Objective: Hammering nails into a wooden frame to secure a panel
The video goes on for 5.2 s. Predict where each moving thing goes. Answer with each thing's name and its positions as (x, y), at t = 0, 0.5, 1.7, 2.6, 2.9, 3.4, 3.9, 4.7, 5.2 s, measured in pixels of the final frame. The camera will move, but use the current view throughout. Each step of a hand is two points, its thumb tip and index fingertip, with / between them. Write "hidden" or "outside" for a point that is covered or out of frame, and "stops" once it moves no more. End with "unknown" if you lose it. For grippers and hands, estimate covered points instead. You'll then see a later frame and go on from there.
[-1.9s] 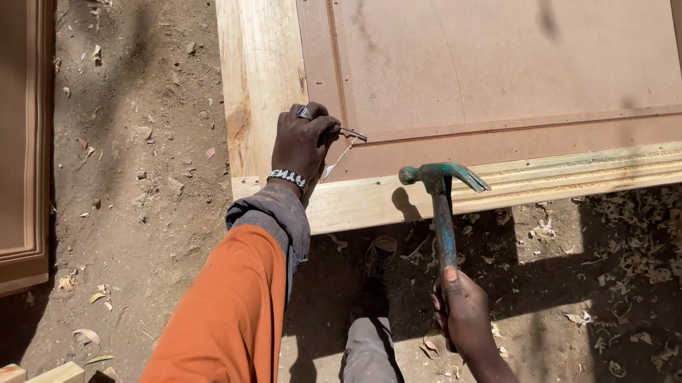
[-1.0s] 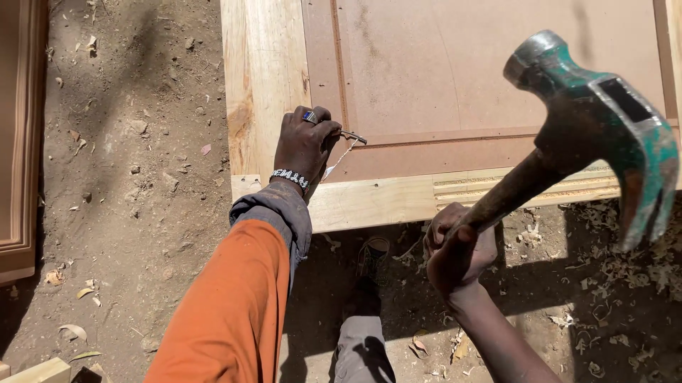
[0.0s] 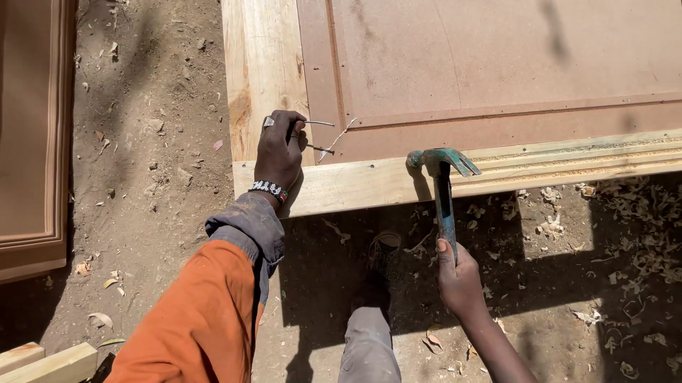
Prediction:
green claw hammer: (443, 195) (440, 198) (435, 156) (397, 158) (384, 137) (385, 131) (426, 147) (473, 175) (469, 184)
long metal nail: (319, 122) (322, 120) (327, 136) (313, 118) (302, 104) (298, 101) (304, 112) (303, 105) (422, 116)
left hand: (298, 130)/(304, 125) (302, 123)/(302, 129) (307, 139)/(314, 132) (299, 117)/(298, 121) (285, 114)/(286, 118) (281, 113)/(283, 118) (284, 114)/(286, 118) (284, 116)/(285, 117) (395, 121)/(405, 112)
right hand: (443, 246)/(446, 268) (434, 247)/(436, 268) (418, 230)/(408, 249) (402, 218)/(393, 245) (400, 193)/(399, 229) (396, 190)/(403, 225) (431, 193)/(419, 230) (465, 221)/(464, 245) (467, 227)/(465, 253)

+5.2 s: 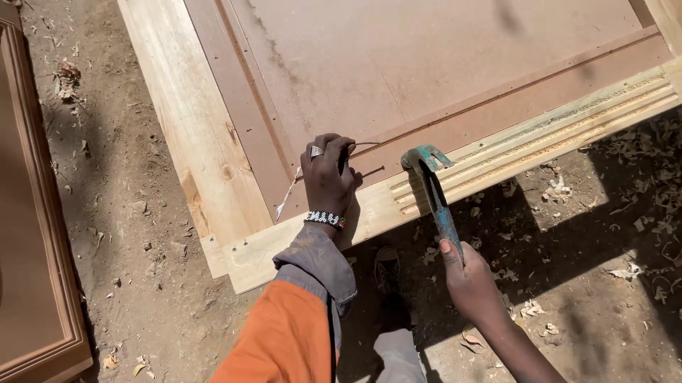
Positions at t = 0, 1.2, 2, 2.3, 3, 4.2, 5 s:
green claw hammer: (435, 196) (523, 100) (477, 194) (477, 192) (416, 162) (462, 185) (452, 178)
long metal nail: (365, 144) (370, 143) (370, 141) (370, 137) (367, 140) (388, 158) (388, 158)
left hand: (341, 156)/(347, 145) (349, 152)/(355, 148) (350, 148)/(357, 139) (344, 160)/(356, 140) (345, 152)/(356, 142) (367, 161)/(376, 152) (361, 164)/(378, 150)
right hand: (444, 242)/(451, 268) (515, 174)/(474, 215) (481, 234)/(472, 269) (479, 236)/(472, 267) (438, 200)/(431, 233) (469, 227)/(459, 259) (469, 229)/(460, 262)

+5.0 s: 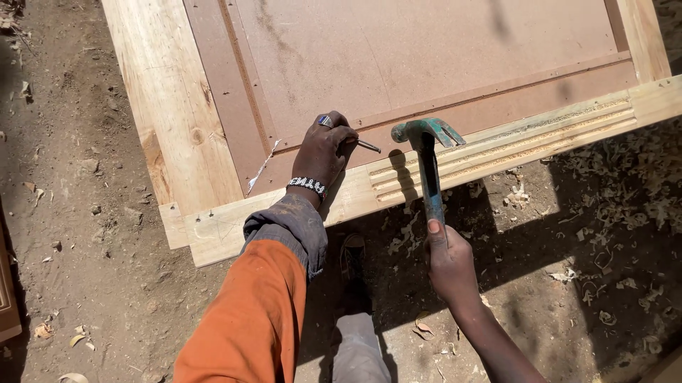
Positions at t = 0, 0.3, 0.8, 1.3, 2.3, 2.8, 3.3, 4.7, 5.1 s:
green claw hammer: (428, 171) (597, 214) (483, 190) (516, 76) (525, 57) (524, 57) (524, 56) (480, 108) (523, 93)
long metal nail: (368, 146) (368, 148) (363, 122) (360, 129) (353, 137) (350, 131) (423, 109) (415, 103) (417, 103)
left hand: (340, 149)/(358, 137) (345, 146)/(356, 139) (341, 133)/(350, 126) (340, 128)/(341, 128) (336, 133)/(336, 131) (335, 129)/(335, 127) (412, 108)/(409, 107) (398, 114)/(403, 106) (397, 116)/(401, 108)
right hand: (438, 222)/(427, 254) (490, 262)/(456, 259) (481, 234)/(480, 263) (538, 101)/(561, 105) (552, 73)/(562, 73) (552, 78)/(566, 76) (543, 92)/(563, 76) (514, 133)/(519, 159) (558, 126)/(541, 148)

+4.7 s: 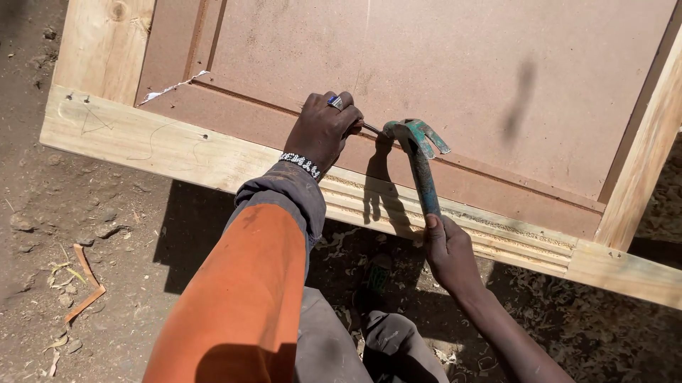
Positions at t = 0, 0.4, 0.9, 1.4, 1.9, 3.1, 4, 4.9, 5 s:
green claw hammer: (421, 172) (459, 184) (456, 212) (450, 205) (456, 216) (518, 260) (493, 250) (546, 221) (641, 250)
long metal nail: (370, 128) (373, 129) (377, 155) (375, 156) (376, 164) (364, 133) (438, 189) stops
left hand: (349, 128)/(355, 122) (349, 129)/(354, 123) (364, 143)/(367, 133) (360, 158)/(362, 152) (361, 153)/(364, 152) (351, 140)/(347, 142) (427, 182)/(428, 178) stops
right hand: (432, 216)/(425, 243) (462, 237)/(444, 246) (464, 249)/(453, 283) (454, 249)/(444, 275) (458, 273)/(443, 288) (516, 292)/(487, 322) (496, 285)/(484, 313) (535, 277)/(511, 303) (590, 314)/(541, 317)

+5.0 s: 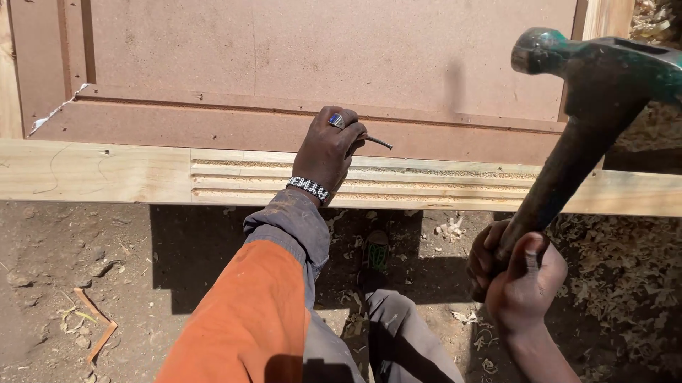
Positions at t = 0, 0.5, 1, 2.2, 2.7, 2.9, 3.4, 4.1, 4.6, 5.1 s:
green claw hammer: (575, 154) (475, 206) (468, 208) (478, 132) (476, 190) (475, 233) (500, 232) (527, 214) (667, 194) (540, 223)
long metal nail: (376, 140) (385, 148) (368, 118) (369, 111) (375, 114) (376, 109) (415, 136) (458, 148) (455, 151) (470, 167)
left hand: (361, 135)/(363, 134) (356, 146)/(368, 136) (344, 121)/(354, 117) (350, 112)/(355, 107) (342, 121)/(360, 107) (348, 114)/(361, 105) (393, 136)/(404, 127) (439, 143)/(446, 137) (438, 142)/(445, 137) (441, 160)/(456, 147)
right hand: (530, 239)/(491, 254) (472, 249)/(460, 281) (469, 251)/(458, 278) (481, 193)/(459, 230) (470, 240)/(459, 266) (475, 275)/(466, 303) (498, 278)/(489, 306) (525, 267)/(506, 291) (629, 254)/(569, 264) (522, 261)/(502, 285)

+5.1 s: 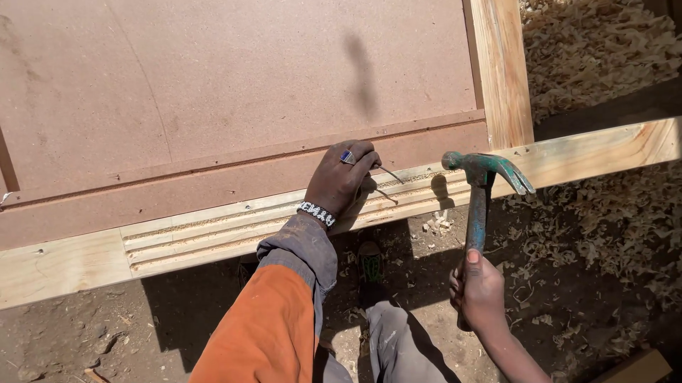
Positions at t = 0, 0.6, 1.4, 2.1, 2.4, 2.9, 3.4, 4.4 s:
green claw hammer: (478, 207) (463, 212) (435, 143) (472, 213) (474, 222) (471, 226) (478, 230) (475, 248)
long metal nail: (390, 173) (361, 130) (360, 129) (363, 134) (357, 127) (359, 124) (351, 98) (345, 91)
left hand: (362, 173)/(370, 158) (334, 138)/(342, 132) (345, 133)/(342, 133) (337, 138)/(346, 130) (336, 132)/(341, 128) (342, 128)/(341, 129) (334, 106)/(332, 113) (332, 98)/(329, 101)
right hand: (469, 250)/(460, 277) (463, 256)/(464, 285) (443, 193)/(432, 231) (471, 252)/(463, 283) (470, 260)/(464, 287) (469, 259)/(456, 285) (470, 264)/(458, 290) (452, 271)/(440, 282)

